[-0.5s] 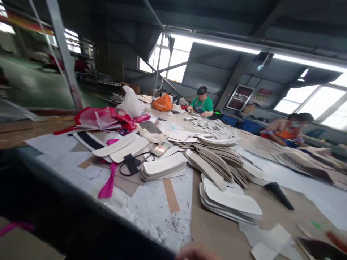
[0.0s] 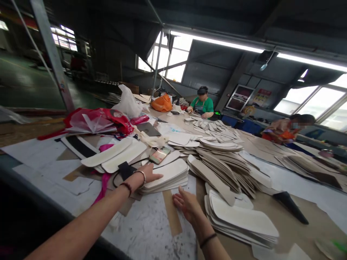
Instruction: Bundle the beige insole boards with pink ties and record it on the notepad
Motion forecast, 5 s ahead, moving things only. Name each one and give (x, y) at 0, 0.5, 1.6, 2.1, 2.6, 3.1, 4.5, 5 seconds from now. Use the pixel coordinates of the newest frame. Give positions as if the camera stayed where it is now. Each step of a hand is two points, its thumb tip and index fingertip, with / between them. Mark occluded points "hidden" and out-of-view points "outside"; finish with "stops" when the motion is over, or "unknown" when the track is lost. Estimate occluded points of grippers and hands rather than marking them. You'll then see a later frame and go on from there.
stack of beige insole boards: (165, 176) (165, 183) hidden hidden hidden hidden hidden hidden
left hand: (160, 175)/(154, 169) (166, 184)/(156, 180) unknown
right hand: (178, 185)/(178, 192) (175, 174)/(175, 179) unknown

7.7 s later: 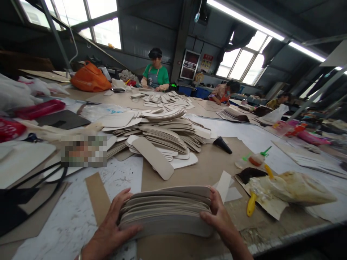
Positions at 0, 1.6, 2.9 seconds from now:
stack of beige insole boards: (167, 212) (170, 213) outside
left hand: (137, 222)/(131, 196) (148, 229)/(163, 191) unknown
right hand: (202, 210)/(204, 187) (182, 234)/(182, 202) outside

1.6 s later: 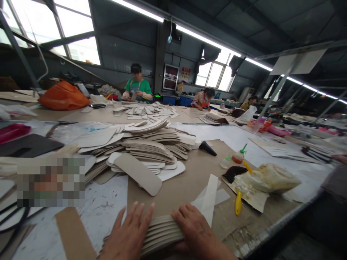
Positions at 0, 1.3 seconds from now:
right hand: (174, 254)/(170, 218) outside

